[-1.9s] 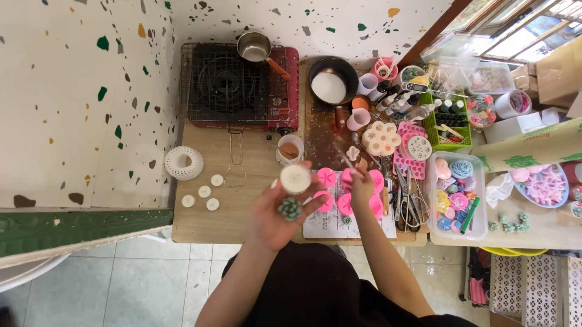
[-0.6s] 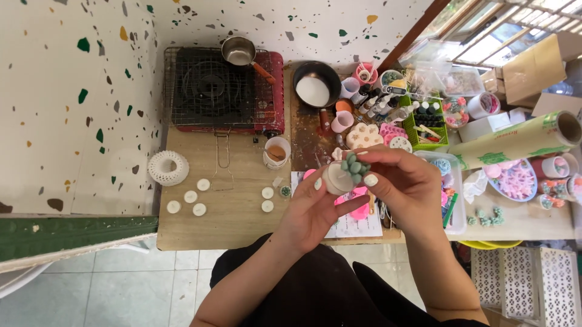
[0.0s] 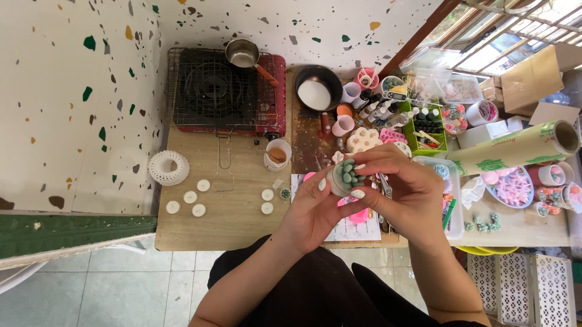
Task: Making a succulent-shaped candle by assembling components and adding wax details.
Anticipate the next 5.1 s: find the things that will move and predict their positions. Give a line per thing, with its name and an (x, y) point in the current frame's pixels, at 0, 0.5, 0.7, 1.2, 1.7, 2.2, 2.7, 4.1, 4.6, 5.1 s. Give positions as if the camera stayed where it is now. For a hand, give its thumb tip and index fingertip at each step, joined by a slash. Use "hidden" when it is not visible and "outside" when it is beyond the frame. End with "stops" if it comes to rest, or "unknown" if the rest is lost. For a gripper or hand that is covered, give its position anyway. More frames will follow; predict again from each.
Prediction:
white tealight candle in clear cup: (340, 180) (341, 185) (343, 187) (348, 195) (352, 206) (352, 207) (352, 206) stops
green wax succulent with plump leaves: (349, 174) (352, 181) (353, 184) (362, 192) (369, 201) (370, 203) (371, 200) (368, 189) (367, 193) (369, 194)
left hand: (325, 182)/(345, 164) (323, 186)/(348, 170) (324, 189)/(346, 172) (323, 194)/(350, 184) (322, 202)/(357, 197) (322, 206)/(356, 202) (323, 207)/(350, 197) (320, 200)/(348, 193) (321, 203)/(348, 193) (323, 204)/(348, 193)
right hand: (356, 192)/(361, 170) (353, 204)/(355, 180) (353, 205)/(356, 184) (363, 207)/(358, 183) (364, 218)/(356, 195) (361, 222)/(356, 199) (359, 221)/(352, 197) (351, 214)/(343, 193) (355, 217)/(343, 196) (356, 216)/(342, 195)

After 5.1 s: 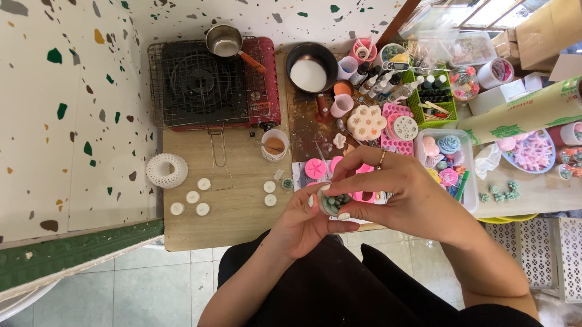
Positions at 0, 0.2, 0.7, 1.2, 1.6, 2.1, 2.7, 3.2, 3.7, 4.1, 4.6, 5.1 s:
white tealight candle in clear cup: (330, 202) (339, 187) (364, 140) (367, 147) (334, 152) (293, 200) stops
green wax succulent with plump leaves: (336, 201) (343, 185) (373, 129) (378, 141) (339, 148) (293, 199) stops
white tealight candle in clear cup: (270, 199) (270, 199) (270, 199) (270, 199) (270, 199) (270, 199) (273, 190) (293, 155) (320, 142) (317, 141) (279, 154) (238, 182)
clear plastic pipette: (321, 152) (321, 152) (321, 152) (321, 152) (321, 152) (321, 152) (321, 152) (321, 152) (321, 152) (328, 153) (333, 155) (321, 141)
left hand: (314, 198)/(341, 183) (317, 184)/(346, 171) (333, 126)/(376, 126) (337, 134)/(381, 133) (308, 144)/(341, 140) (257, 194)/(259, 199) (276, 203)/(267, 189) (287, 175)/(277, 159) (301, 176)/(289, 153) (305, 187)/(297, 153) (264, 169)/(291, 148) (236, 177)/(260, 170)
right hand: (346, 210)/(328, 191) (358, 196)/(339, 167) (394, 131)/(384, 101) (392, 150)/(379, 120) (348, 173)/(330, 127) (289, 207)/(292, 193) (325, 199)/(326, 196) (334, 206)/(346, 200) (333, 177)/(337, 172) (331, 177)/(337, 175) (334, 172)/(344, 172) (348, 143)/(347, 139)

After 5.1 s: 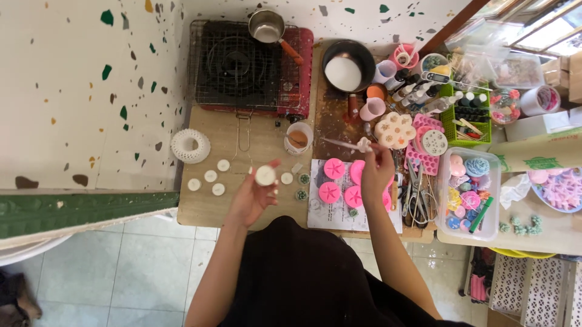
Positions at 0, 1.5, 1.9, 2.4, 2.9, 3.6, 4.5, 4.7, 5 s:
white tealight candle in clear cup: (265, 175) (253, 169) (257, 165) (288, 146) (308, 154) (310, 156) (314, 163) stops
clear plastic pipette: (350, 145) (304, 133) (304, 133) (380, 108) (385, 151) (387, 147) (386, 147) (388, 147) (385, 153)
left hand: (253, 167)/(277, 164) (252, 167)/(279, 170) (256, 162)/(285, 164) (286, 154)/(303, 136) (303, 164)/(319, 141) (303, 167)/(321, 145) (301, 160)/(335, 159) stops
right hand: (369, 151)/(369, 147) (310, 132)/(313, 132) (318, 130)/(319, 129) (444, 109)/(438, 111) (444, 153)/(443, 146) (445, 155)/(447, 150) (447, 157)/(445, 154) (447, 160)/(448, 154) (449, 167)/(452, 155)

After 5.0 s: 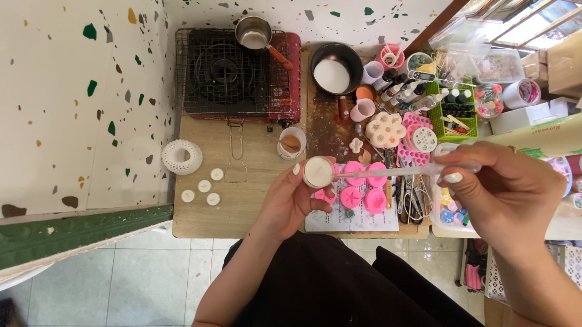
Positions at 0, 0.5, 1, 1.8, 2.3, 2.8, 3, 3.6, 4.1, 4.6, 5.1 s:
white tealight candle in clear cup: (317, 172) (317, 173) (311, 170) (277, 160) (288, 163) (323, 178) (334, 186) (373, 192) (377, 188) (374, 189) (372, 201)
green wax succulent with fine leaves: (348, 213) (348, 213) (348, 213) (348, 213) (348, 213) (351, 213) (352, 204) (423, 186) (407, 193) (400, 201) (396, 213)
clear plastic pipette: (406, 171) (399, 172) (401, 152) (326, 131) (361, 145) (355, 155) stops
left hand: (297, 164)/(329, 161) (296, 164)/(328, 161) (291, 163)/(323, 158) (257, 157)/(288, 148) (267, 160)/(297, 151) (302, 173)/(328, 160) (314, 180)/(339, 166) (352, 190)/(375, 169) (359, 187)/(378, 166) (357, 190)/(381, 167) (355, 199)/(376, 175)
right hand: (448, 167)/(450, 155) (439, 169)/(443, 158) (457, 138)/(451, 143) (329, 134)/(331, 135) (355, 157)/(357, 151) (343, 212)/(356, 208) (348, 199)/(359, 196) (443, 178)/(418, 159) (408, 194)/(407, 168) (397, 209)/(404, 185) (392, 223)/(401, 202)

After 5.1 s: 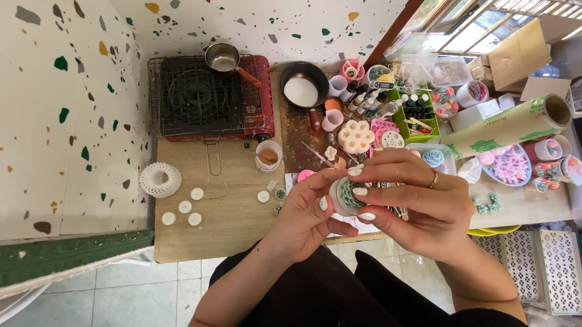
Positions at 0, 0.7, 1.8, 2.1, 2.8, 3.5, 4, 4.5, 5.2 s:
white tealight candle in clear cup: (344, 196) (347, 208) (345, 202) (347, 200) (330, 170) (357, 178) (360, 185) (355, 189) (329, 180)
green wax succulent with fine leaves: (351, 193) (360, 206) (358, 199) (362, 196) (341, 165) (380, 191) (382, 191) (372, 190) (332, 178)
left hand: (327, 196)/(345, 172) (324, 208)/(348, 186) (325, 206)/(348, 181) (326, 205)/(347, 181) (304, 172)/(326, 153) (322, 158)/(363, 153) (327, 167)/(364, 163) (326, 181)/(357, 166) (312, 188)/(321, 161)
right hand: (360, 210)/(363, 189) (364, 222)/(357, 185) (364, 210)/(361, 195) (369, 206)/(368, 193) (380, 199)/(381, 194) (376, 166)/(359, 150) (377, 185)/(361, 163) (375, 186)/(371, 174) (342, 204)/(344, 165)

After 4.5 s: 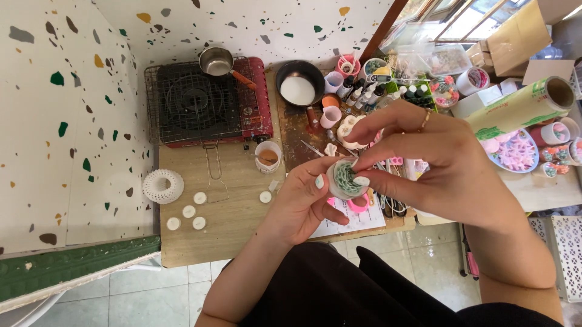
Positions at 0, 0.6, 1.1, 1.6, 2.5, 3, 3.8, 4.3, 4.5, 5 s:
white tealight candle in clear cup: (344, 181) (321, 174) (270, 187) (261, 209) (271, 204) (271, 204) hidden hidden hidden hidden
green wax succulent with fine leaves: (347, 177) (322, 172) (270, 186) (261, 208) (271, 203) (271, 203) hidden hidden hidden hidden
white tealight candle in clear cup: (266, 196) (266, 196) (266, 196) (266, 196) (267, 187) (252, 196) (328, 173) (535, 142) (556, 151) (471, 206)
pale green wax succulent rosette: (473, 194) (473, 194) (473, 194) (473, 194) (473, 194) (473, 194) (480, 189) (489, 198) (503, 177) outside
left hand: (319, 176)/(351, 160) (308, 184)/(317, 157) (267, 191)/(273, 182) (259, 213)/(257, 206) (265, 195)/(254, 188) (246, 196)/(237, 195) (294, 183)/(283, 174) (403, 175)/(391, 149) (416, 187)/(402, 157) (385, 257)/(349, 198)
right hand: (365, 177)/(360, 165) (337, 197)/(337, 159) (332, 190)/(338, 177) (318, 204)/(334, 187) (351, 222)/(355, 226) (367, 273)/(364, 279) (457, 202)/(455, 192) (463, 198)/(467, 197) (474, 185)/(477, 182) (440, 274)/(452, 214)

